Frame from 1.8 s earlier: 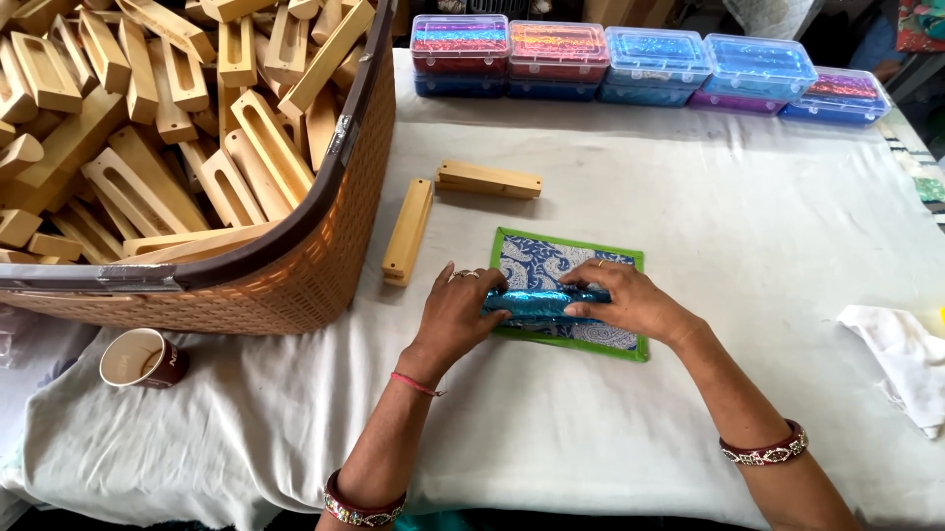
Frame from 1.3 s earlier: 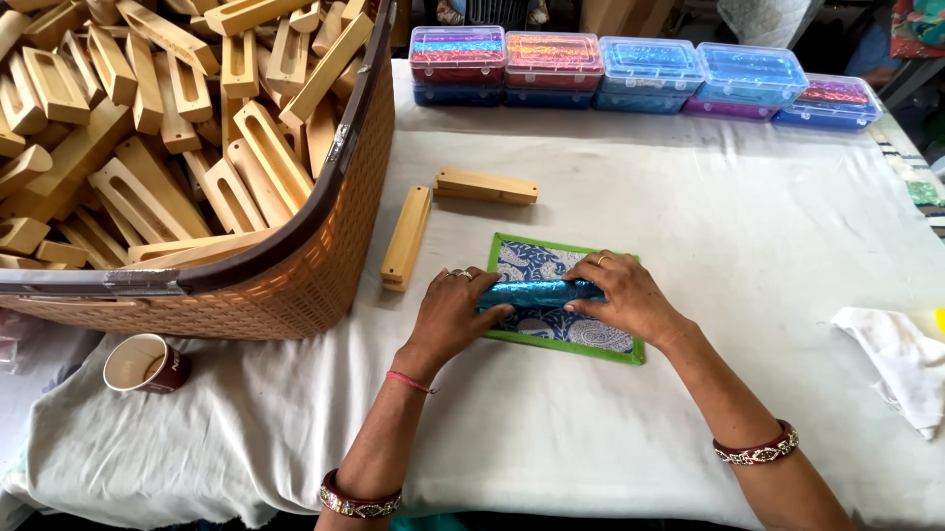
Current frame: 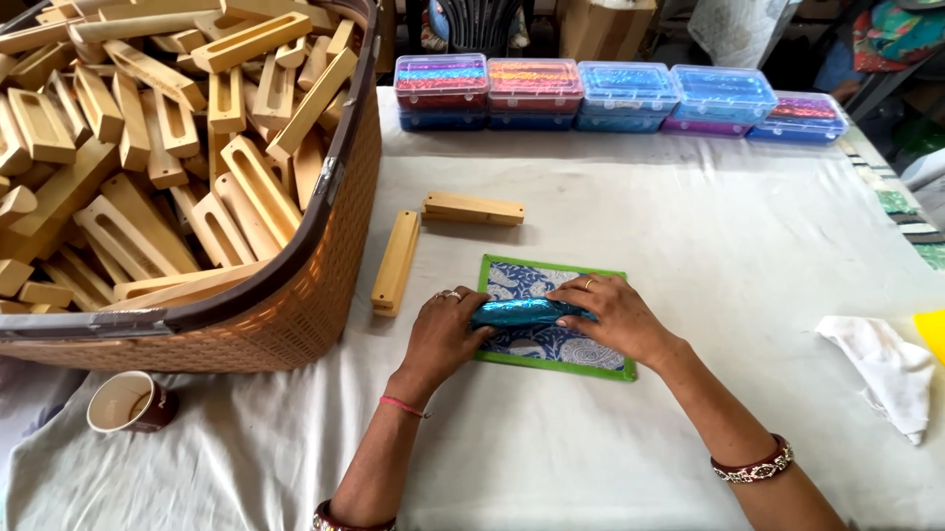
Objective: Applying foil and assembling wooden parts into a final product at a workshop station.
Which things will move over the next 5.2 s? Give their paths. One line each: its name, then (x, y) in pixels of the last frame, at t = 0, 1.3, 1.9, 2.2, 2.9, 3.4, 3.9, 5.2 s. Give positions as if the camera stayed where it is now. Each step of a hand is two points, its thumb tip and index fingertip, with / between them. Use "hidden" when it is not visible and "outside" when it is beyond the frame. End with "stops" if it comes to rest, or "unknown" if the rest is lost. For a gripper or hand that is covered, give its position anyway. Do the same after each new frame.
shiny blue foil-wrapped block: (537, 311) (587, 191) (584, 188) (584, 189) (585, 188) (584, 188) (592, 190) (592, 190)
wooden block with end holes: (474, 209) (474, 209) (474, 209) (474, 209) (474, 209) (474, 209) (472, 210) (562, 311)
left hand: (491, 333)/(486, 302) (488, 331)/(480, 299) (486, 331)/(480, 300) (486, 331)/(480, 301) (487, 330)/(482, 301) (487, 333)/(482, 302) (486, 333)/(483, 304) (503, 322)/(500, 271)
right hand: (560, 328)/(549, 297) (606, 214)/(604, 179) (597, 208)/(600, 186) (598, 209)/(600, 184) (594, 208)/(597, 184) (585, 196)/(589, 180) (475, 230)/(473, 192) (572, 327)/(564, 294)

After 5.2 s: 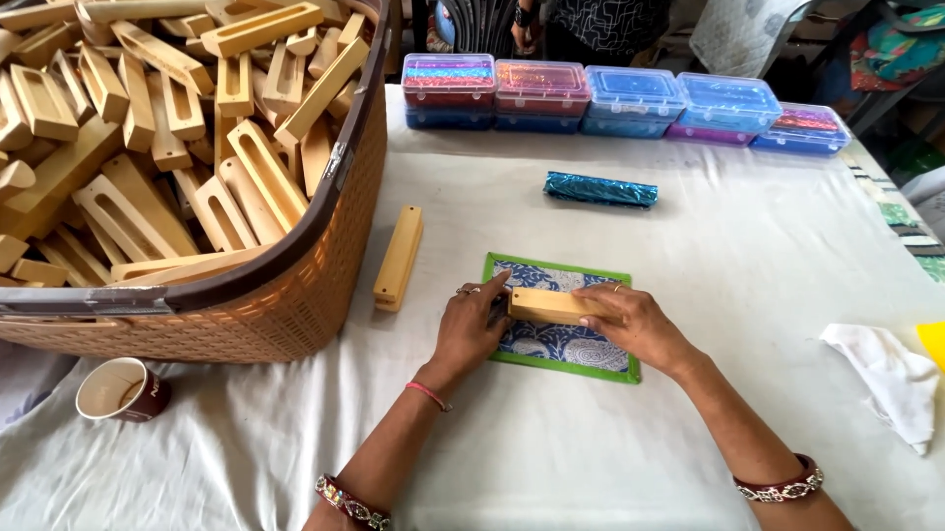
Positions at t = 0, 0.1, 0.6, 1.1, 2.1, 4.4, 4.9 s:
right hand: (579, 325)/(571, 293) (578, 325)/(569, 293) (579, 324)/(569, 290) (616, 338)/(601, 278) (605, 328)/(589, 278) (599, 316)/(591, 277) (599, 315)/(593, 274)

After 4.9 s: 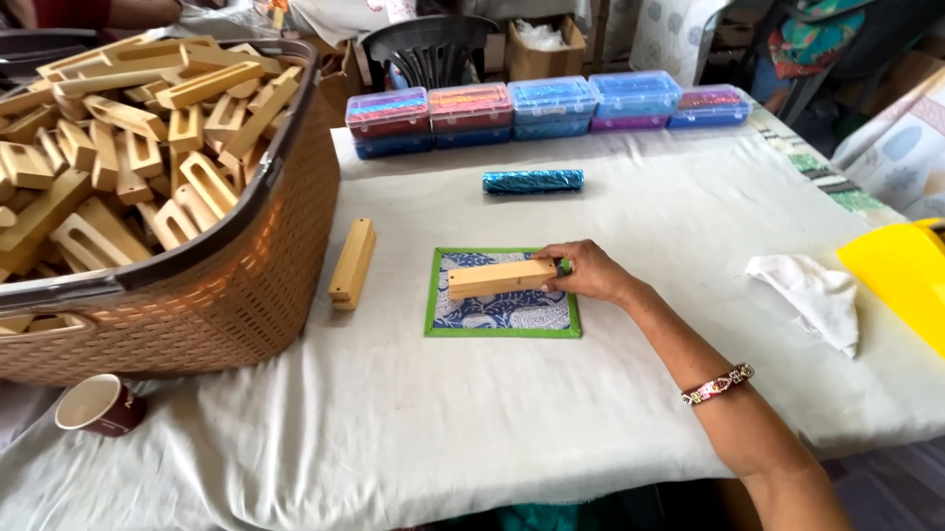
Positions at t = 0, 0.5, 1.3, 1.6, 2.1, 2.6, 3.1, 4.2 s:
right hand: (543, 294)/(534, 259) (545, 295)/(534, 257) (552, 294)/(545, 260) (552, 294)/(544, 255) (555, 290)/(547, 259) (560, 286)/(550, 251) stops

